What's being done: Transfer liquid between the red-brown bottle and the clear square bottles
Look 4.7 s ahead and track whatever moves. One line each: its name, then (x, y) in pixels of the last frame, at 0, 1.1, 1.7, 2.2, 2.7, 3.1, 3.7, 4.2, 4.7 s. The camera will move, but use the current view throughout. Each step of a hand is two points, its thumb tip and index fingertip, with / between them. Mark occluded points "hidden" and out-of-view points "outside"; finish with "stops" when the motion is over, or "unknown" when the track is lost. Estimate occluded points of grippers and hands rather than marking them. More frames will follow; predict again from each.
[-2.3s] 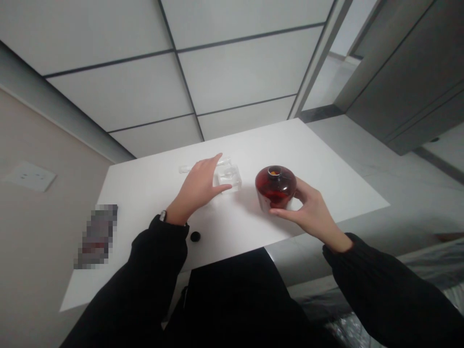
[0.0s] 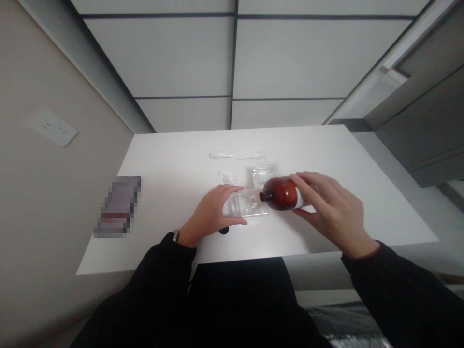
red-brown bottle: (287, 194) (288, 191) (290, 189) (291, 188) (291, 187) (292, 187) stops
left hand: (249, 227)/(245, 189) (222, 193)/(225, 174) (223, 192)/(227, 174) (224, 192)/(228, 175) (224, 193)/(229, 175) (225, 193)/(229, 175) (224, 193)/(231, 178) stops

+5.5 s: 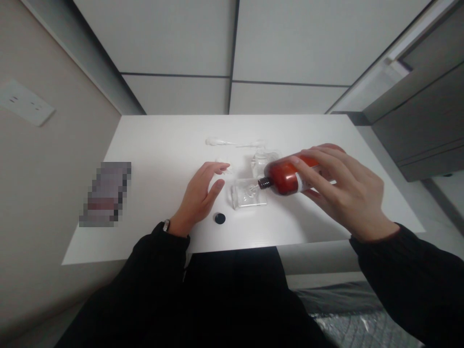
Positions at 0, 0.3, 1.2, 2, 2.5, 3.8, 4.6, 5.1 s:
left hand: (223, 181)/(230, 169) (223, 181)/(229, 169) (222, 181)/(230, 170) (223, 182)/(231, 171) (224, 182)/(231, 171) (225, 182)/(232, 173) (237, 194)/(241, 183) (232, 186)/(237, 183)

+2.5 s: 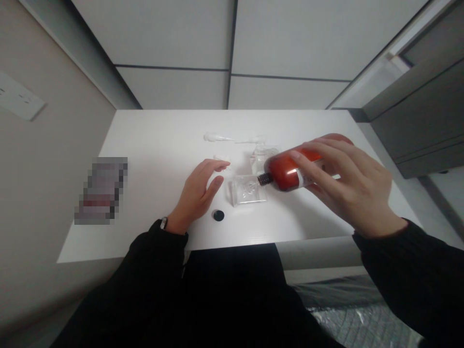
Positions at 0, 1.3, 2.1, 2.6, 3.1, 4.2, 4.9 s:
left hand: (222, 178)/(230, 167) (224, 178)/(231, 169) (236, 190)/(240, 179) (231, 182)/(236, 179) (226, 177)/(231, 171) stops
right hand: (304, 173)/(290, 153) (304, 173)/(286, 155) (306, 172)/(286, 154) (307, 173)/(288, 153) (307, 173)/(290, 155) (303, 171)/(281, 157) (303, 170)/(276, 158)

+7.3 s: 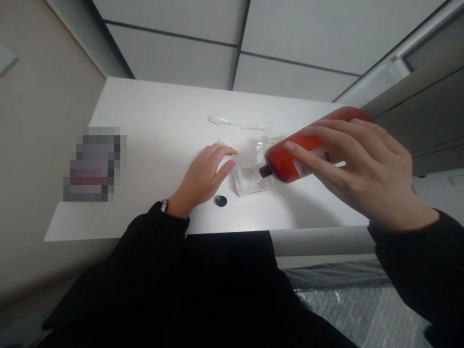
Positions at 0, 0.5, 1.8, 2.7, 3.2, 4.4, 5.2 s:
red-brown bottle: (315, 145) (316, 145) (318, 144) (320, 144) (306, 171) (260, 179) (251, 175)
clear square bottle: (250, 180) (250, 180) (250, 180) (250, 180) (250, 180) (216, 159) (239, 141)
left hand: (236, 161)/(239, 158) (235, 160)/(237, 157) (236, 161)/(237, 158) (237, 160)/(238, 158) (228, 155)/(230, 151) (222, 174)/(204, 137) (226, 154)/(244, 95)
right hand: (317, 157)/(285, 142) (316, 158)/(286, 143) (315, 157)/(287, 145) (312, 161)/(292, 144) (291, 186)/(317, 148) (252, 197)/(267, 162) (245, 196)/(273, 154)

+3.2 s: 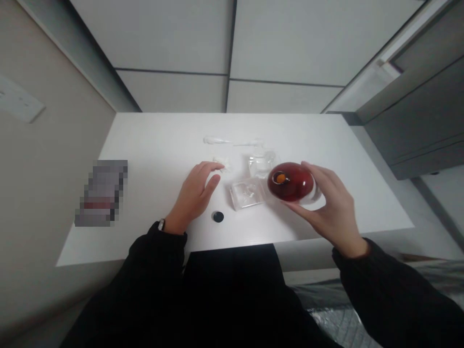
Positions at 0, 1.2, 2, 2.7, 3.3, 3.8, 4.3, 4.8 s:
red-brown bottle: (294, 184) (254, 193) (244, 191) stops
clear square bottle: (246, 194) (210, 179) (224, 165) (229, 161) (229, 161) (233, 160) stops
left hand: (220, 174)/(224, 169) (215, 192)/(197, 160) (216, 175)/(223, 129) (217, 170)/(235, 139) (216, 169)/(244, 141) (219, 169)/(249, 143) (217, 171)/(250, 146) (218, 172)/(253, 147)
right hand: (283, 198)/(299, 163) (247, 211)/(260, 177) (240, 210)/(262, 170) (244, 210)/(259, 174) (245, 209)/(255, 180) stops

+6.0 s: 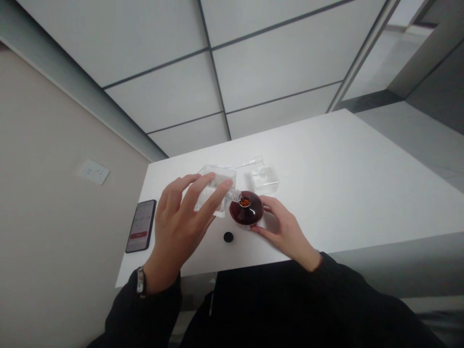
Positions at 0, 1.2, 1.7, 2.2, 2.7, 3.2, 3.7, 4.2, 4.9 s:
left hand: (214, 198)/(226, 181) (211, 199)/(232, 181) (211, 199)/(232, 182) (211, 200)/(235, 182) (212, 200)/(235, 184) (213, 199)/(235, 185) (215, 199)/(238, 184) (215, 200)/(240, 185) (215, 199)/(243, 185)

